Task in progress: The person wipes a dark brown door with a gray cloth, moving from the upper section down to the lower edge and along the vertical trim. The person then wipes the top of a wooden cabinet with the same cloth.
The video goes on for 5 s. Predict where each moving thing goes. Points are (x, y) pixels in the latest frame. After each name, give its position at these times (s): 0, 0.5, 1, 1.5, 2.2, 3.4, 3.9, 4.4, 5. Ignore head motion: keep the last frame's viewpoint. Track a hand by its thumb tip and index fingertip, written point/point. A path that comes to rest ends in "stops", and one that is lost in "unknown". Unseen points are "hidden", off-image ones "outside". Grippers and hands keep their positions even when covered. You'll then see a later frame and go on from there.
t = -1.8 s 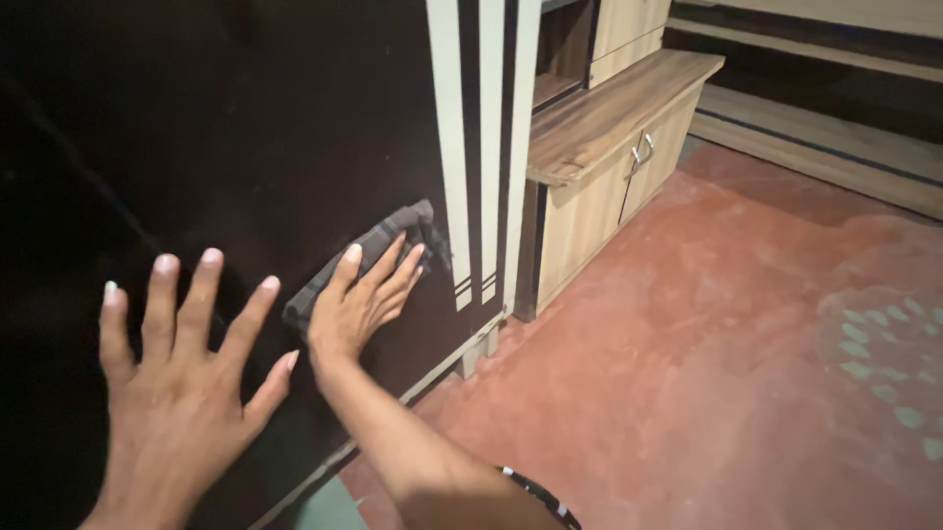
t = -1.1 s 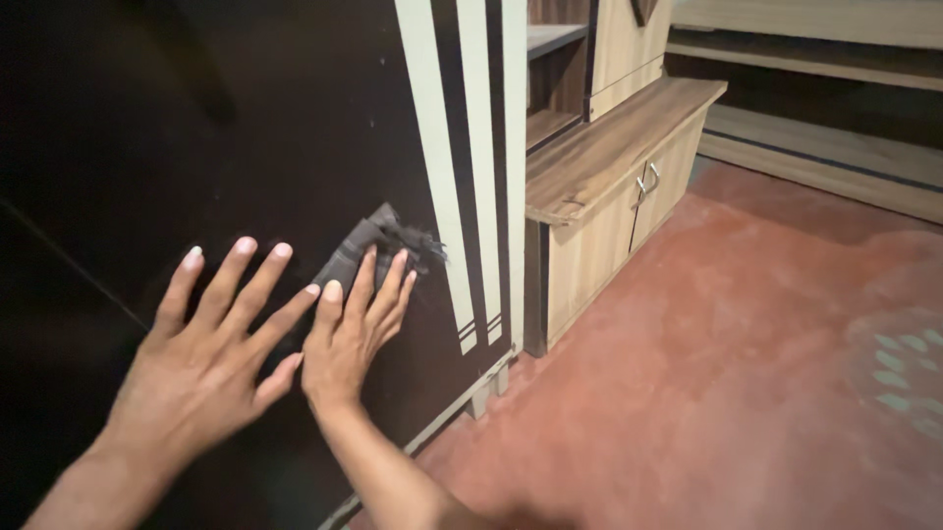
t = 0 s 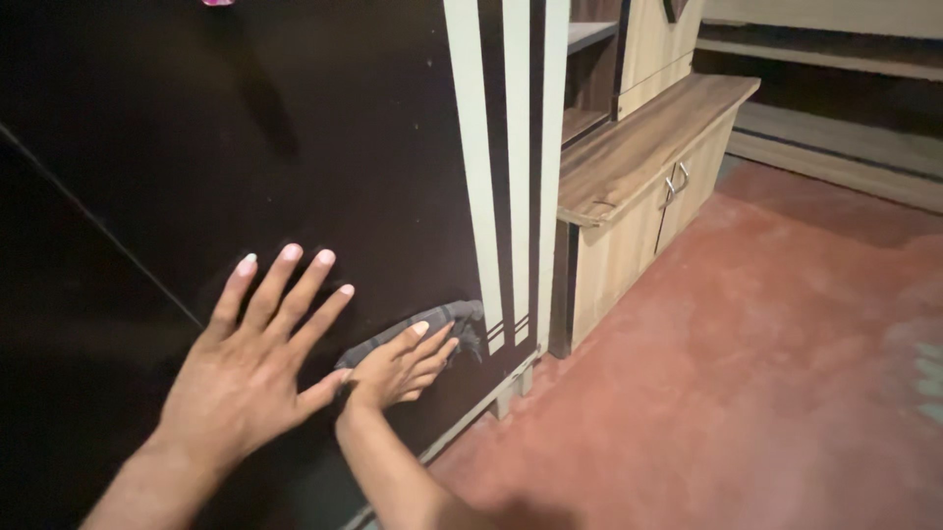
gray cloth: (417, 336) (462, 286) (440, 280) (459, 313) (466, 325) (509, 313) (508, 300) (481, 302) (502, 328)
left hand: (353, 380)/(344, 284) (353, 383)/(342, 277) (351, 379)/(346, 281) (404, 355)/(412, 285) (416, 367)/(424, 291) (423, 360)/(429, 297) (418, 371)/(425, 308) (444, 380)/(444, 310) (413, 366)/(421, 301)
right hand: (418, 324)/(449, 322) (462, 261)/(498, 246) (425, 286)/(463, 256) (446, 310)/(480, 304) (479, 307)/(500, 314) (508, 292)/(540, 285) (498, 286)/(532, 263) (469, 286)/(509, 270) (515, 296)/(542, 292)

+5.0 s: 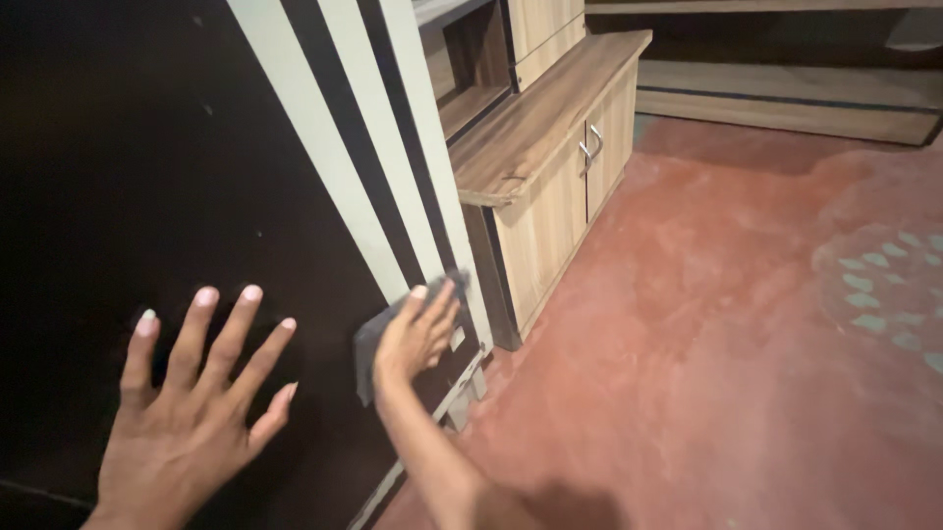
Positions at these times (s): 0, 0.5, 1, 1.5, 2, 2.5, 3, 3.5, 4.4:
gray cloth: (410, 327) (447, 300) (400, 298) (407, 261) (442, 322) (464, 297) (434, 338) (455, 296) (461, 334)
left hand: (287, 401)/(279, 324) (302, 388)/(292, 317) (292, 391)/(286, 322) (392, 360)/(394, 281) (411, 366)/(406, 284) (394, 370)/(394, 290) (386, 376)/(386, 299) (403, 371)/(401, 296) (408, 373)/(404, 300)
right hand: (414, 289)/(448, 278) (446, 274)/(476, 260) (383, 283)/(427, 255) (366, 283)/(399, 240) (450, 289)/(477, 285) (464, 272)/(489, 258) (442, 312)/(470, 310) (453, 271)/(483, 257) (474, 300)/(494, 301)

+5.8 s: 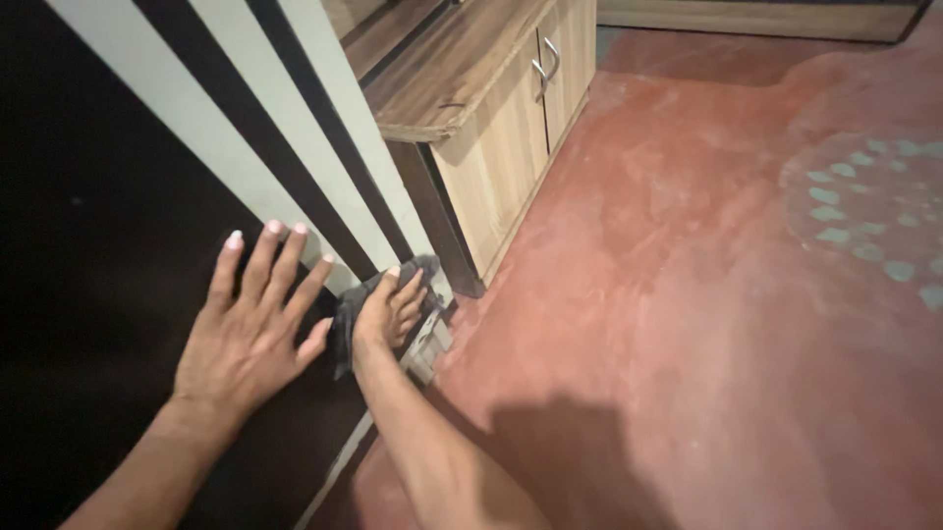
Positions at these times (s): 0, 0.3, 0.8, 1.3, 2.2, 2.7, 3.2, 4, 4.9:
gray cloth: (383, 302) (388, 289) (429, 299) (391, 302) (382, 320) (339, 313) (353, 376) (358, 373) (288, 387)
left hand: (329, 328)/(325, 250) (341, 329)/(332, 251) (354, 323)/(341, 246) (348, 322)/(333, 245) (335, 325)/(321, 253) (313, 366)/(305, 279) (309, 375)/(296, 297) (288, 461)/(261, 385) (199, 525)/(158, 460)
right hand: (394, 271)/(423, 274) (380, 271)/(415, 251) (437, 265)/(461, 264) (386, 280)/(419, 267) (379, 295)/(412, 285) (259, 358)/(320, 318) (336, 370)/(366, 365) (362, 377)/(395, 370) (255, 395)/(305, 357)

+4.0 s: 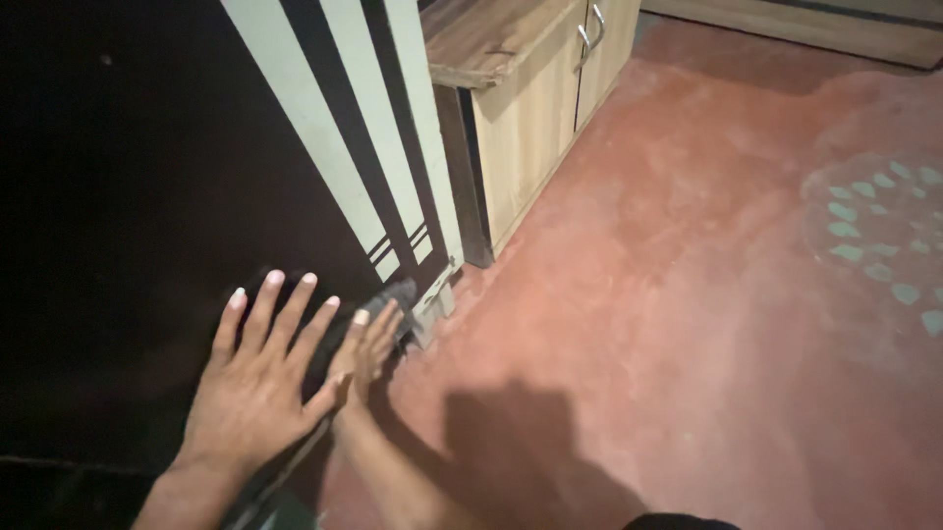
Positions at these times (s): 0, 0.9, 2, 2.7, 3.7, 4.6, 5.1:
gray cloth: (380, 321) (322, 319) (293, 326) (280, 313) (305, 241) (197, 210) (217, 310)
left hand: (343, 378)/(326, 300) (244, 429)/(213, 359) (198, 466)/(142, 383) (179, 424)/(96, 354) (252, 383)/(198, 300) (203, 416)/(135, 334) (78, 485)/(7, 416)
right hand: (386, 325)/(414, 325) (290, 321)/(341, 294) (300, 290)/(346, 274) (266, 286)/(320, 254) (270, 237)/(324, 195) (140, 263)/(171, 189) (174, 349)/(178, 292)

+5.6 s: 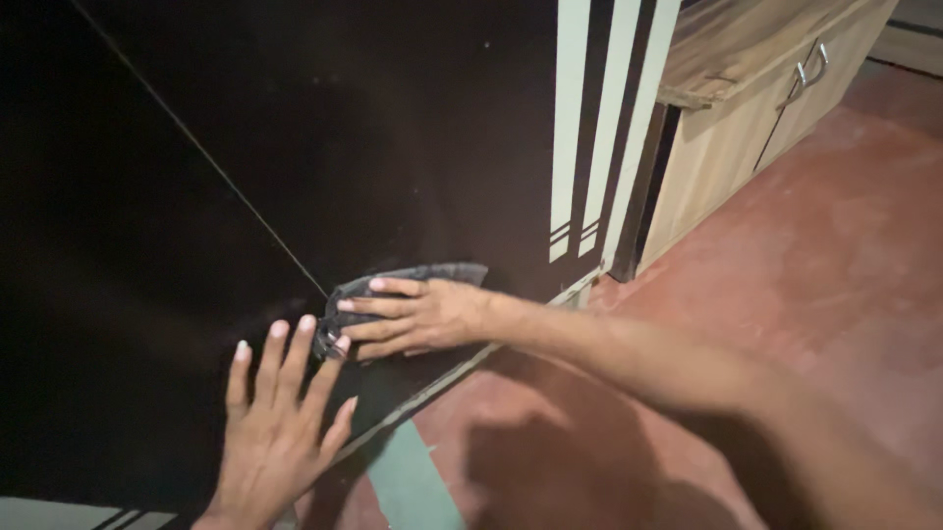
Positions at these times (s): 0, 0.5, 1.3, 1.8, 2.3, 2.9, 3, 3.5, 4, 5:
gray cloth: (395, 300) (367, 327) (386, 356) (352, 358) (407, 347) (367, 366) (394, 356) (298, 355) (286, 359) (181, 358)
left hand: (351, 407)/(334, 347) (328, 435)/(324, 362) (330, 436)/(321, 368) (307, 449)/(293, 384) (306, 446)/(292, 381) (297, 433)/(278, 369) (293, 438)/(274, 374) (238, 456)/(209, 389) (192, 518)/(170, 439) (172, 495)/(123, 419)
right hand: (396, 351)/(351, 348) (371, 374)/(330, 374) (386, 392)/(350, 403) (358, 389)/(315, 398) (415, 382)/(368, 386) (372, 393)/(325, 406) (403, 377)/(359, 391) (302, 395)/(238, 402) (297, 398)/(229, 399) (195, 422)/(123, 400)

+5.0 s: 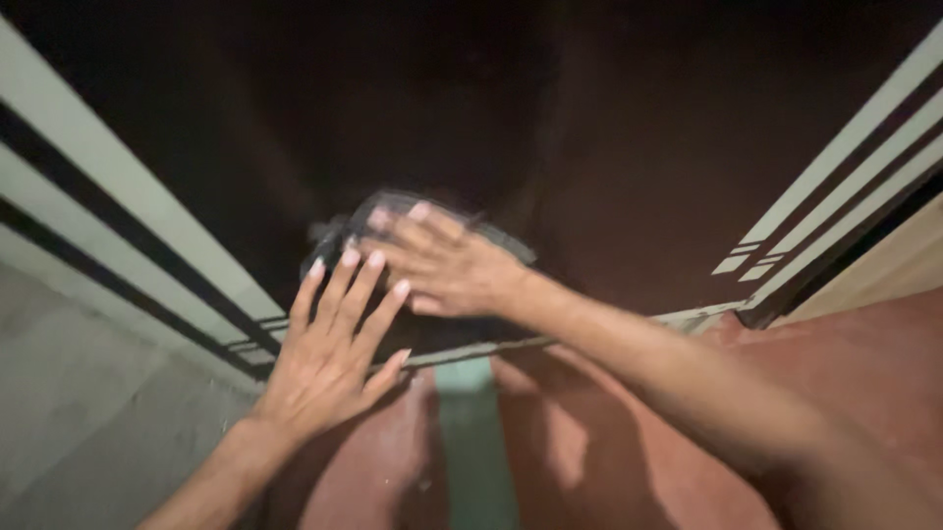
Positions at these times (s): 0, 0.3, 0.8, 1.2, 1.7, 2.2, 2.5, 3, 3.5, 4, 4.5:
gray cloth: (420, 243) (454, 297) (418, 259) (436, 305) (370, 300) (398, 292) (374, 320) (383, 320) (365, 343) (363, 314) (416, 360)
left hand: (405, 355)/(401, 283) (394, 360)/(385, 283) (389, 358)/(374, 278) (348, 368)/(340, 285) (295, 407)/(272, 319) (312, 411)/(290, 323) (316, 408)/(290, 327) (301, 405)/(265, 328) (301, 415)/(279, 338) (286, 414)/(264, 339) (290, 440)/(265, 364)
right hand: (410, 300)/(375, 261) (443, 322)/(399, 322) (403, 313)/(364, 285) (429, 333)/(384, 328) (363, 332)/(298, 325) (395, 331)/(339, 319) (364, 354)/(309, 342) (384, 342)/(326, 341) (362, 368)/(312, 366) (362, 341)/(302, 338) (418, 380)/(378, 376)

